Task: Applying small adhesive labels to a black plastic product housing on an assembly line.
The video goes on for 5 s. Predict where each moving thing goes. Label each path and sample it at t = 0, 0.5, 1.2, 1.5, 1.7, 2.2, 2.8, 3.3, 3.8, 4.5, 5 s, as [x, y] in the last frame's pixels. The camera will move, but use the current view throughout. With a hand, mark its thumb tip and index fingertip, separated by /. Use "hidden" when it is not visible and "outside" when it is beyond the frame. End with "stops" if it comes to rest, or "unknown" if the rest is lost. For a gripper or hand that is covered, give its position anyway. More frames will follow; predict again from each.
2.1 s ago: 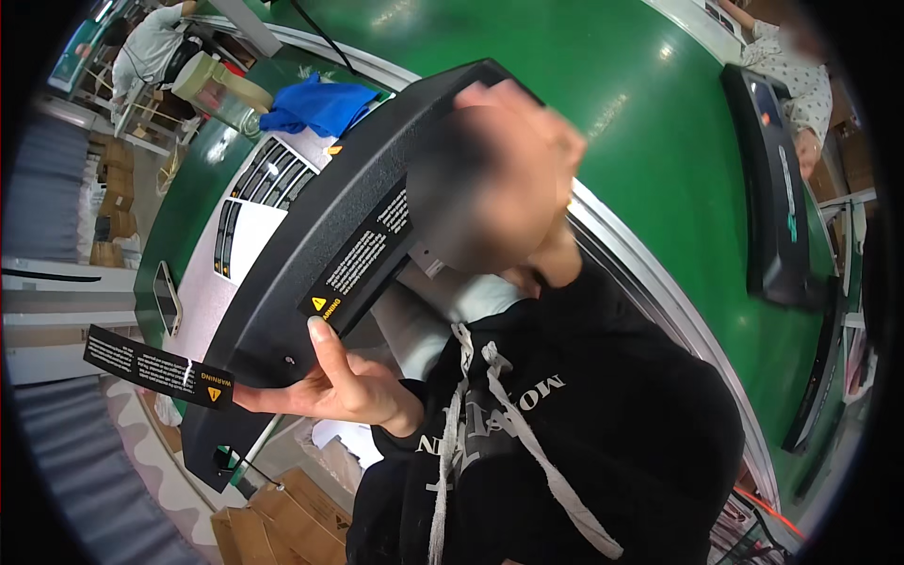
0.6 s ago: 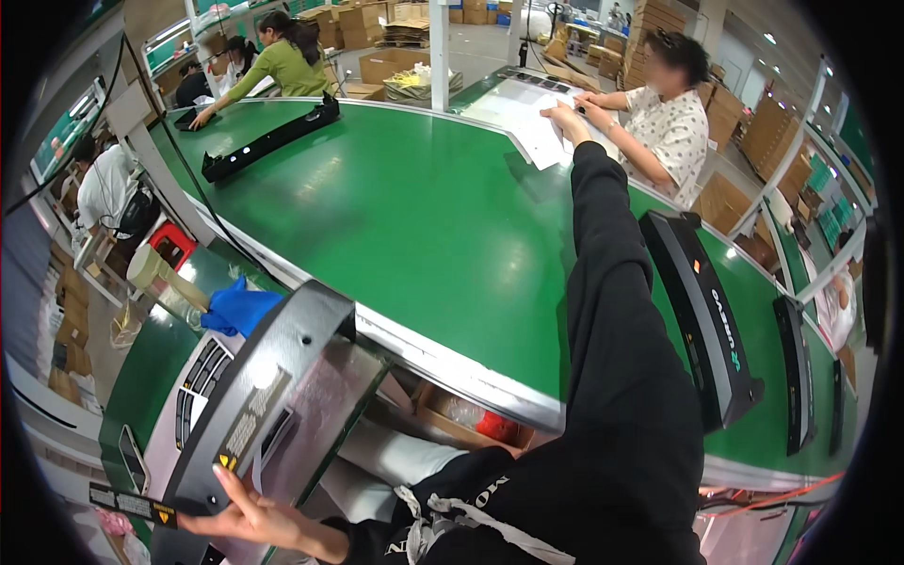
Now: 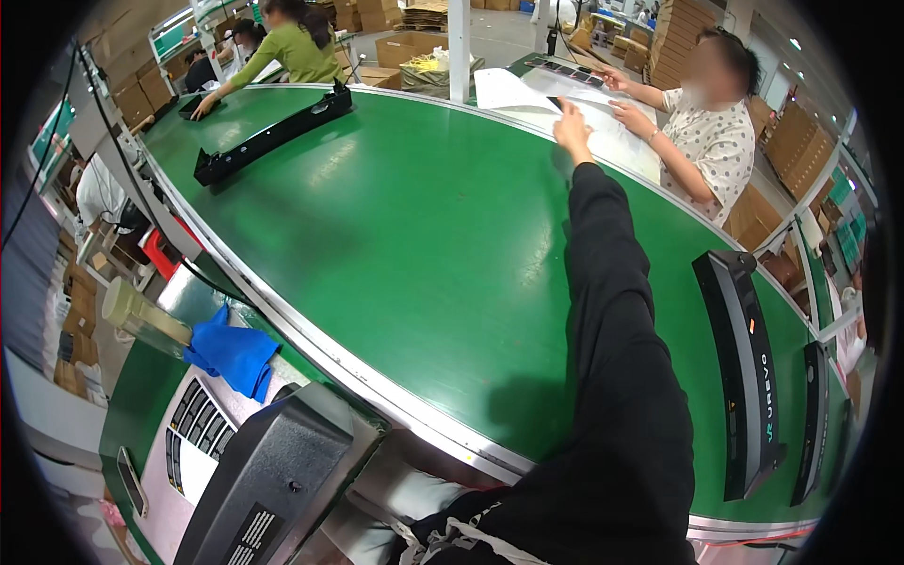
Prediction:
black plastic housing: [261, 487] [261, 495] [248, 502] [270, 461] [277, 467] [509, 178] [504, 173] [514, 181] [618, 138] stops
black warning label: hidden hidden [255, 534] [227, 439] [253, 237] [610, 166] [558, 173] [537, 111] [180, 362] [233, 348] [235, 338]
white label backing sheet: [195, 469] [195, 469] [195, 469] [195, 469] [195, 469] [195, 469] [195, 469] [195, 469] [228, 410] [238, 410] [240, 402]
stack of warning label sheets: [202, 421] [202, 421] [202, 421] [202, 421] [202, 421] [202, 421] [202, 421] [202, 421] [228, 393] [250, 376] [240, 397]
left hand: outside outside [286, 536]/[248, 521] [250, 545]/outside outside [450, 285]/[373, 219] [353, 370]/[319, 334] [284, 432]/[252, 405] [250, 435]/[219, 432] [246, 437]/[222, 430] [285, 440]/[240, 417]
right hand: [558, 121]/[562, 99] [433, 112]/[440, 107] [242, 515]/[241, 515] [275, 416]/[225, 388] [336, 348]/[288, 258] [559, 197]/[578, 179] [499, 167]/[556, 175] [503, 140]/[550, 133] [223, 400]/[190, 365] [258, 396]/[241, 352] [255, 389]/[244, 344]

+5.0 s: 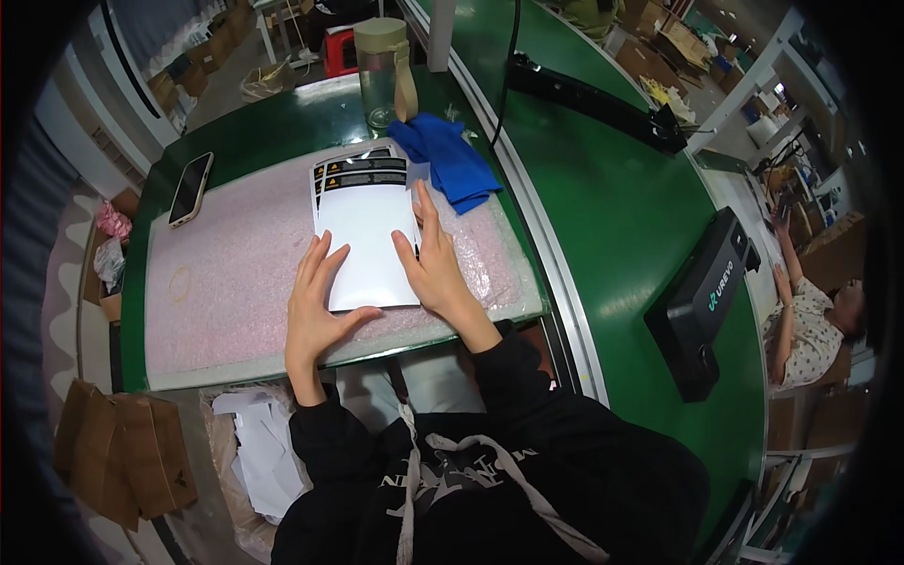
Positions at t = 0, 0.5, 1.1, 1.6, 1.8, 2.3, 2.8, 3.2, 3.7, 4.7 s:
black plastic housing: [600, 102] [600, 102] [600, 102] [609, 128] [609, 132] [691, 93] [281, 140] [291, 286] [325, 297] [377, 327]
black warning label: [418, 174] [392, 197] [631, 93] [665, 130] [674, 141] [620, 147] [297, 240] [265, 385] [400, 383] [734, 308]
white label backing sheet: [367, 237] [357, 229] [359, 194] stops
left hand: [378, 309]/[348, 251] [375, 304]/[340, 248] [373, 305]/[337, 246] [381, 304]/[331, 243] [385, 309]/[333, 246] [362, 298]/[310, 242] [295, 388]/[254, 323] [161, 338]/[186, 282] [231, 411]/[175, 380] [326, 398]/[312, 349]
right hand: [395, 237]/[421, 186] [387, 258]/[407, 204] [553, 134]/[609, 110] [629, 116]/[661, 130] [631, 133]/[661, 156] [747, 93]/[780, 72] [432, 147]/[310, 185] [334, 307]/[255, 367] [308, 442]/[279, 451] [742, 334]/[761, 305]

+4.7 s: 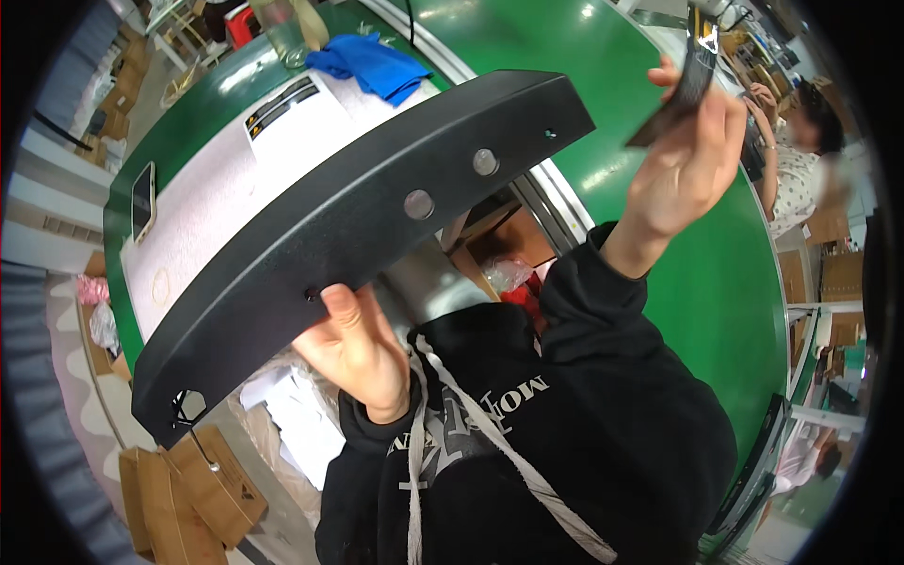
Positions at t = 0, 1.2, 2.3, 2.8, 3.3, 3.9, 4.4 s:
black plastic housing: [339, 219] [319, 213] [333, 191] [335, 185] [338, 189] [359, 170] [392, 186]
black warning label: [688, 82] [409, 181] [426, 172] [423, 169] [424, 179] [411, 173] [432, 210]
left hand: [301, 294]/[281, 260] [325, 241]/[326, 214] [330, 233]/[332, 213] [323, 232]/[341, 220] [322, 243]/[340, 230] [321, 254]/[342, 240] [324, 278]/[326, 267]
right hand: [707, 105]/[715, 76] [400, 168]/[436, 140] [449, 151]/[412, 50] [451, 151]/[428, 46] [442, 167]/[424, 54] [385, 257]/[350, 236] [653, 108]/[576, 79]

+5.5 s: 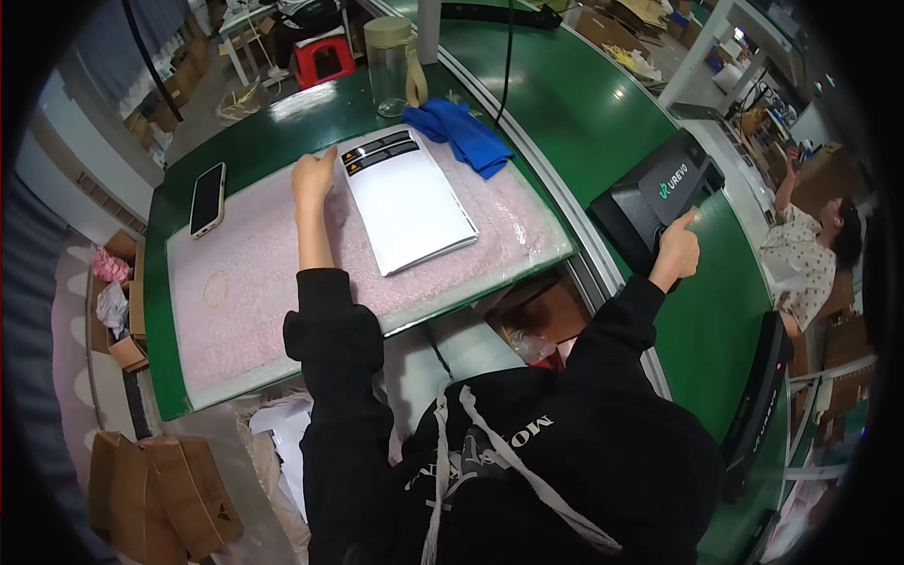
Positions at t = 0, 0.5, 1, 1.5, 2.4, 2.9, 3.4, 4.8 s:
black warning label: [376, 145] [364, 141] [343, 117] hidden hidden hidden hidden [357, 58]
black warning label: [381, 158] [370, 154] [349, 133] hidden hidden hidden hidden [387, 72]
white label backing sheet: [410, 205] [403, 202] [398, 180] [401, 161] [391, 193] [392, 201] [381, 206] [329, 215]
left hand: [331, 151]/[323, 170] [330, 146]/[332, 151] [313, 141]/[313, 140] [301, 128]/[297, 118] [296, 127]/[302, 122] [297, 128]/[302, 121] [297, 132]/[298, 126] [249, 225]/[238, 206]
right hand: [692, 210]/[676, 241] [606, 95]/[608, 108] [347, 133]/[365, 123] [318, 129]/[337, 123] [327, 120]/[338, 126] [325, 124]/[333, 132] [323, 129]/[323, 135] [343, 72]/[339, 74]

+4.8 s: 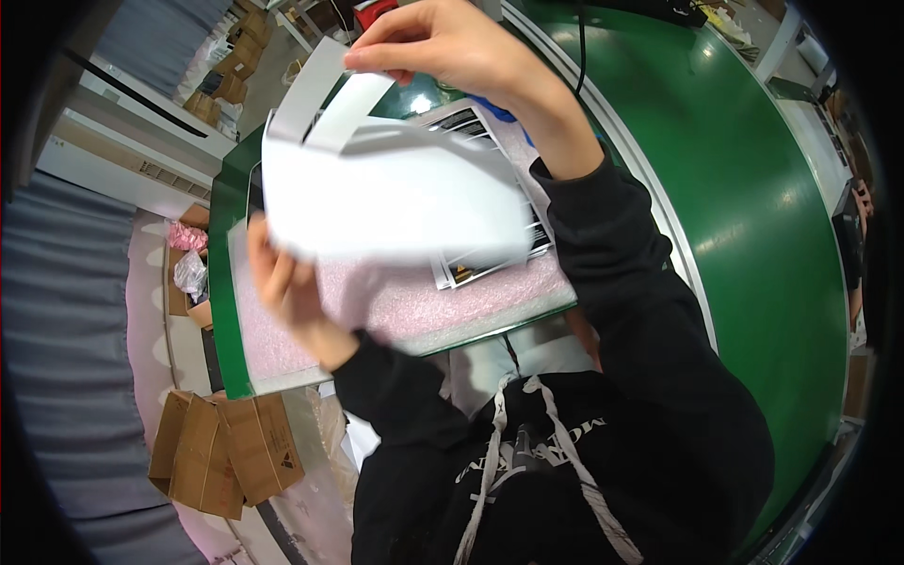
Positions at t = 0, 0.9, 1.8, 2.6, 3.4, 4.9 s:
black warning label: [308, 92] [301, 147] [98, 50] [181, 15] [242, 22] [284, 114]
black warning label: [349, 110] [352, 172] [349, 56] [322, 70] hidden hidden
white label backing sheet: [395, 195] [374, 428] hidden hidden hidden hidden
left hand: [284, 248]/[273, 225] [387, 463]/[395, 463] [129, 192]/[125, 88] [146, 201]/[147, 100] [336, 162]/[274, 64] [247, 234]/[261, 105]
right hand: [345, 74]/[349, 72] [347, 66]/[349, 78] [344, 51]/[344, 28] [324, 71]/[356, 31] [398, 5]/outside unknown

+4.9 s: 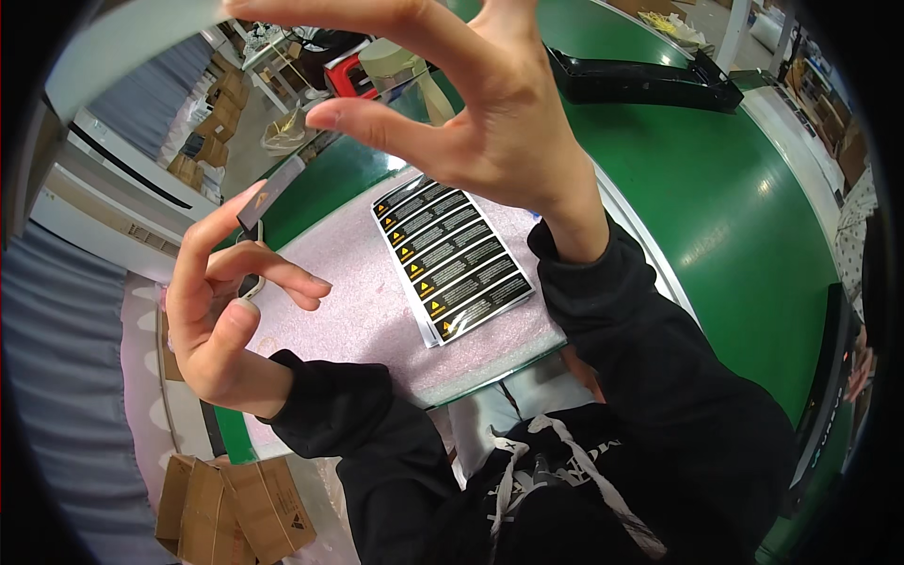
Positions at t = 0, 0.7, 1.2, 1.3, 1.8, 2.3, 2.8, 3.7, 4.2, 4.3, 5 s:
black plastic housing: [643, 81] [643, 81] [654, 101] [653, 103] [733, 106] [366, 210] [438, 270] [441, 320] [427, 330] [429, 331] hidden
black warning label: [271, 194] [359, 173] [301, 151] [294, 157] [118, 239] [135, 520] [196, 403] [288, 370] [307, 368] [306, 365] hidden
black warning label: hidden hidden [721, 93] [724, 95] [676, 109] [317, 281] [285, 417] [624, 322] [534, 381] stops
left hand: [250, 307]/[249, 183] [294, 338]/[301, 210] [271, 310]/[260, 206] [274, 320]/[253, 206] [261, 434]/[134, 383] [266, 488]/[162, 491] [271, 473]/[227, 401] [470, 403]/[310, 369] [461, 437]/[312, 378] [461, 427]/[316, 373] unknown

